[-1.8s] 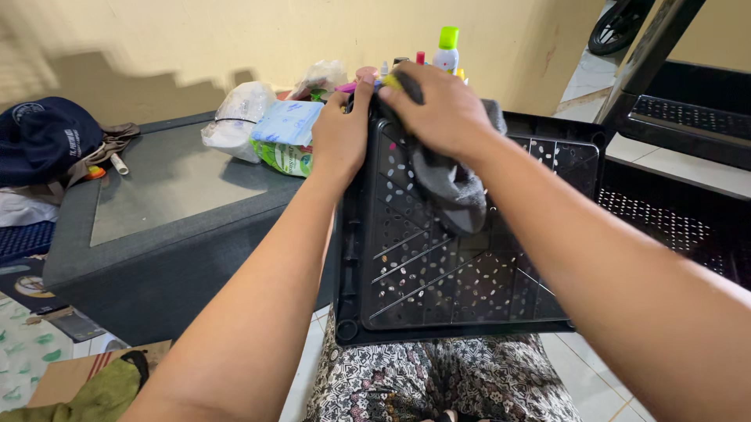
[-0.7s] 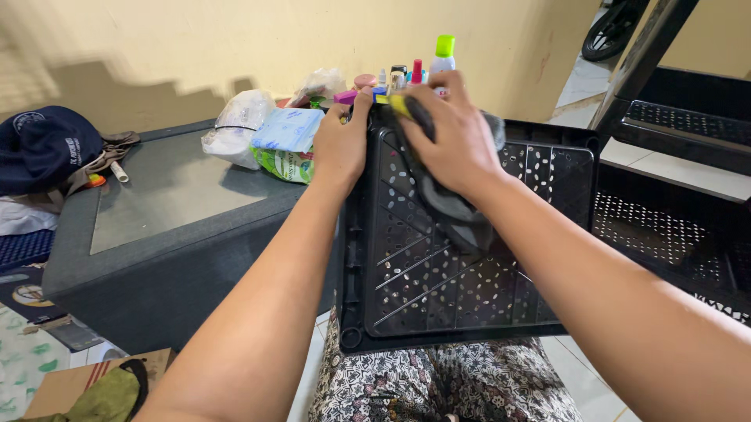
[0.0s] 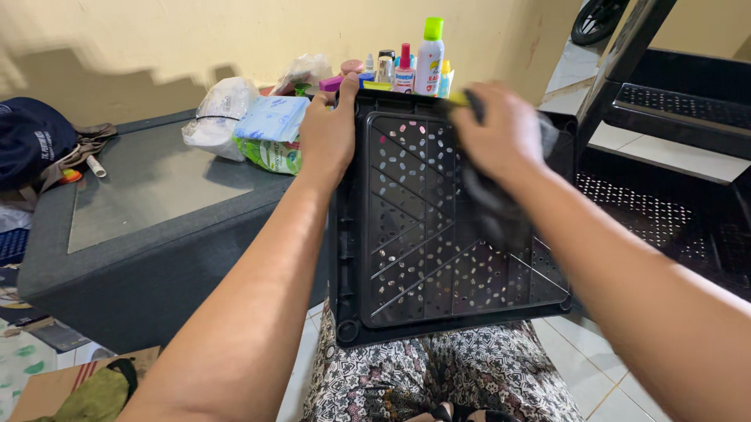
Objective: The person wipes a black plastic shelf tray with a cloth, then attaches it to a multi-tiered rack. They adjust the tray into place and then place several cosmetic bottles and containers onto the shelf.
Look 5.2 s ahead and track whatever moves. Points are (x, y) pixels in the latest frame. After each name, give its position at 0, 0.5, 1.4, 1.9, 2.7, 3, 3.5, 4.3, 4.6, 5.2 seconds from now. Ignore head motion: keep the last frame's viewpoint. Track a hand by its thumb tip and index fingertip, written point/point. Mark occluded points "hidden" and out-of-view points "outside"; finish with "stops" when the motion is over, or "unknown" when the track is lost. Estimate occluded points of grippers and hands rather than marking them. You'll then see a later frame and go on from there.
black perforated plastic shelf tray: (455, 215) (454, 215) (456, 215) (455, 218) (443, 223) (433, 223) (462, 221) (442, 191) (445, 198) (452, 207)
gray and yellow cloth: (499, 182) (514, 178) (472, 179) (523, 191) (514, 201) (542, 219) (550, 162) (502, 89) (463, 117) (523, 144)
left hand: (353, 75)/(341, 98) (348, 78)/(346, 101) (348, 82)/(340, 104) (349, 83)/(339, 104) (324, 105)/(322, 130) (310, 114)/(310, 137) (286, 211)/(310, 220) (344, 31)/(355, 64) (353, 62)/(363, 92) (353, 76)/(360, 104)
right hand: (458, 111)/(468, 94) (508, 120)/(520, 102) (437, 138)/(437, 105) (525, 130)/(532, 109) (527, 163)/(535, 135) (537, 170)/(532, 179) (524, 123)/(524, 106) (455, 50)/(437, 20) (408, 69)/(414, 35) (502, 92)/(517, 82)

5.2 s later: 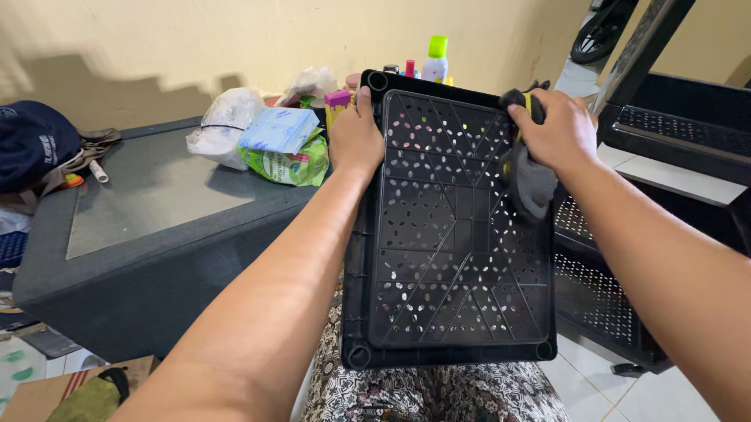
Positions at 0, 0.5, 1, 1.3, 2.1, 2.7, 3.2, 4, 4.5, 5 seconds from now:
black perforated plastic shelf tray: (458, 223) (460, 222) (452, 219) (449, 216) (456, 222) (448, 223) (451, 226) (448, 224) (440, 220) (486, 151)
gray and yellow cloth: (530, 162) (458, 157) (523, 166) (463, 151) (522, 165) (486, 159) (447, 153) (558, 172) (553, 266) (594, 188)
left hand: (363, 90)/(368, 117) (366, 97)/(367, 112) (360, 96)/(360, 104) (355, 90)/(361, 115) (360, 90)/(363, 116) (349, 99)/(356, 127) (352, 102)/(357, 134) (344, 100)/(351, 127) (338, 95)/(346, 124) (468, 39)/(444, 51)
right hand: (510, 110)/(525, 100) (390, 102)/(404, 82) (503, 98)/(519, 101) (402, 91)/(418, 85) (496, 94)/(515, 88) (451, 137)/(465, 108) (410, 158)/(409, 132) (546, 116)/(551, 126) (531, 207)/(528, 198) (599, 122)/(575, 152)

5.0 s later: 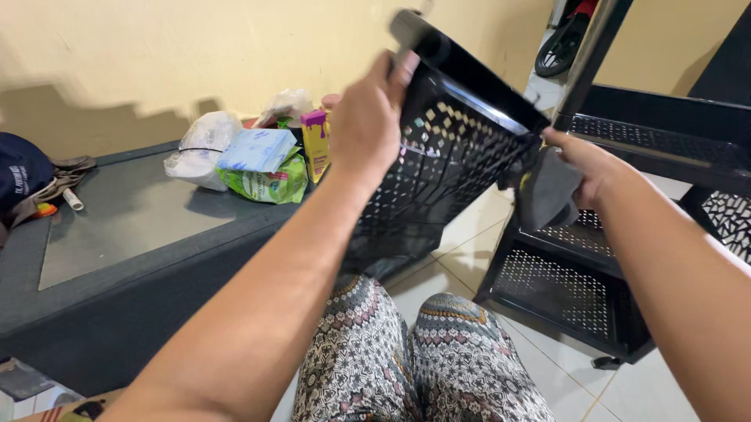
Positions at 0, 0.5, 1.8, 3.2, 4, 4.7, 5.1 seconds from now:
black perforated plastic shelf tray: (444, 158) (437, 224) (463, 288) (439, 300) (446, 299) (442, 293) (438, 297)
gray and yellow cloth: (547, 188) (574, 240) hidden (476, 235) (378, 237) (408, 242) (413, 235)
left hand: (409, 61)/(393, 72) (533, 255)/(508, 223) (351, 218)/(335, 225) (348, 234)/(330, 222) (348, 235)/(327, 223) (349, 232)/(329, 224) (345, 234)/(323, 220)
right hand: (545, 128)/(528, 156) (569, 162)/(538, 202) (556, 207)/(550, 227) (482, 207)/(490, 199) (371, 217)/(360, 196) (392, 213)/(395, 194) (424, 216)/(411, 197)

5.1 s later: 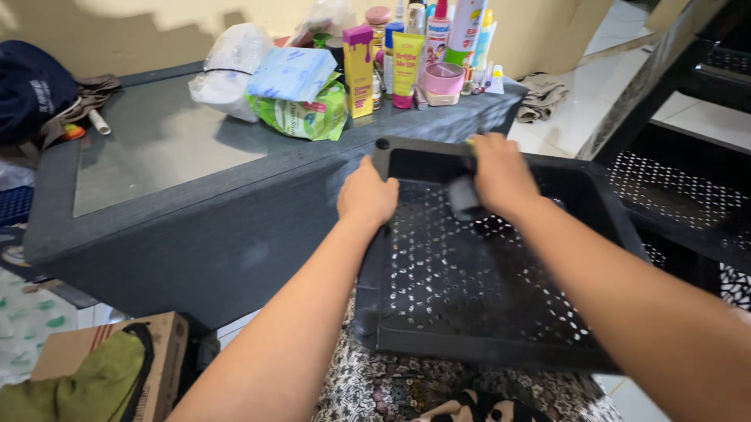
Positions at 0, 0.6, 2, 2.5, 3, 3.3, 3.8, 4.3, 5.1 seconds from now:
black perforated plastic shelf tray: (493, 260) (488, 261) (493, 253) (497, 249) (491, 247) (502, 241) (484, 161) (491, 139) (494, 144)
gray and yellow cloth: (469, 188) (540, 213) (522, 234) (448, 235) (484, 246) (427, 254) (498, 194) (422, 212) (413, 233)
left hand: (394, 180)/(369, 162) (395, 181)/(371, 166) (393, 158)/(372, 160) (391, 157)/(370, 162) (391, 154)/(371, 161) (394, 158)/(369, 158) (379, 94)/(349, 59) (378, 72)/(346, 31) (385, 81)/(353, 40)
right hand: (486, 167)/(473, 142) (551, 219)/(567, 175) (485, 216)/(514, 195) (426, 234)/(425, 197) (450, 237)/(471, 202) (395, 270)/(392, 222) (482, 187)/(493, 140) (414, 226)/(410, 203) (388, 253)/(387, 209)

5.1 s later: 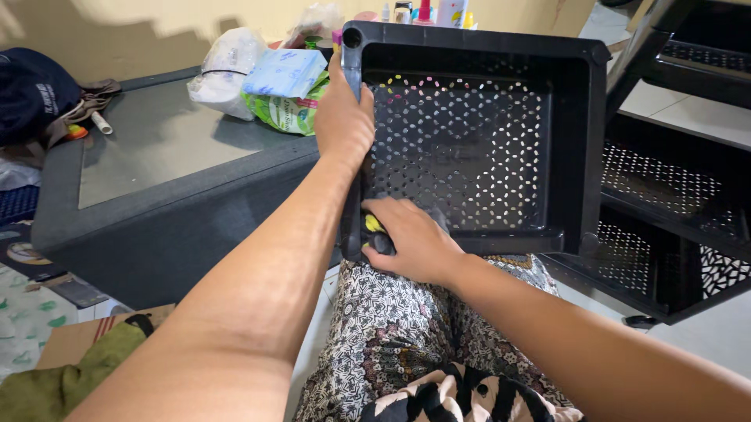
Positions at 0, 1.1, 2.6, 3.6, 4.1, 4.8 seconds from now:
black perforated plastic shelf tray: (469, 147) (469, 159) (430, 143) (428, 144) (375, 152) (361, 170)
gray and yellow cloth: (393, 232) (459, 245) (539, 187) (543, 173) (511, 138) (493, 110)
left hand: (365, 87)/(334, 48) (374, 98)/(345, 54) (335, 79)/(307, 34) (337, 73)/(309, 27) (431, 25)/outside (428, 47)/(423, 33)
right hand: (369, 252)/(368, 209) (436, 251)/(444, 230) (531, 161)/(557, 158) (530, 154)/(547, 144) (494, 119)/(516, 94) (477, 98)/(508, 72)

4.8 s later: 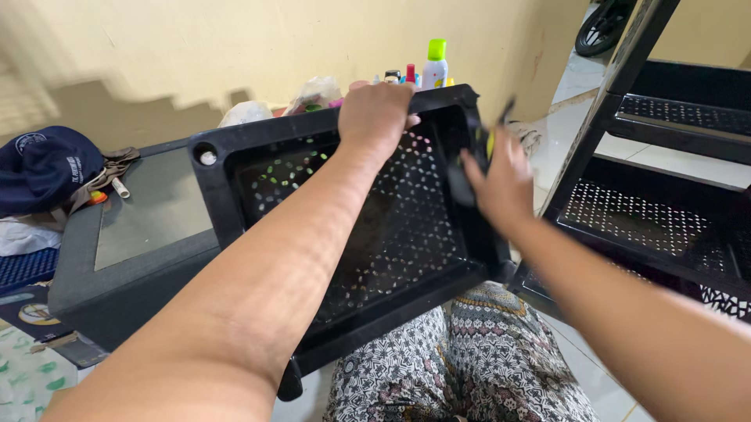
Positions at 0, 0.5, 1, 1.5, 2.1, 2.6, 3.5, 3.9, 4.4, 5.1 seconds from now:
black perforated plastic shelf tray: (358, 229) (358, 236) (358, 186) (463, 287) (468, 320) (472, 323) (459, 319) (462, 307) (456, 245) (440, 191)
gray and yellow cloth: (481, 166) (475, 169) (486, 125) (523, 177) (470, 221) (479, 216) (481, 247) (417, 264) (471, 221) (481, 209)
left hand: (413, 115)/(408, 104) (397, 114)/(383, 99) (340, 61)/(314, 58) (387, 190)/(365, 187) (388, 220)/(365, 217) (394, 217)/(369, 220) (374, 218)/(353, 221) (376, 215)/(359, 233) (384, 178)/(358, 185) (369, 149)/(342, 143)
right hand: (465, 156)/(492, 131) (459, 154)/(486, 132) (465, 119)/(493, 90) (495, 176)/(506, 150) (462, 219)/(463, 180) (459, 229)/(471, 181) (449, 238)/(465, 228) (399, 275)/(404, 232) (452, 215)/(454, 185) (467, 210)/(470, 168)

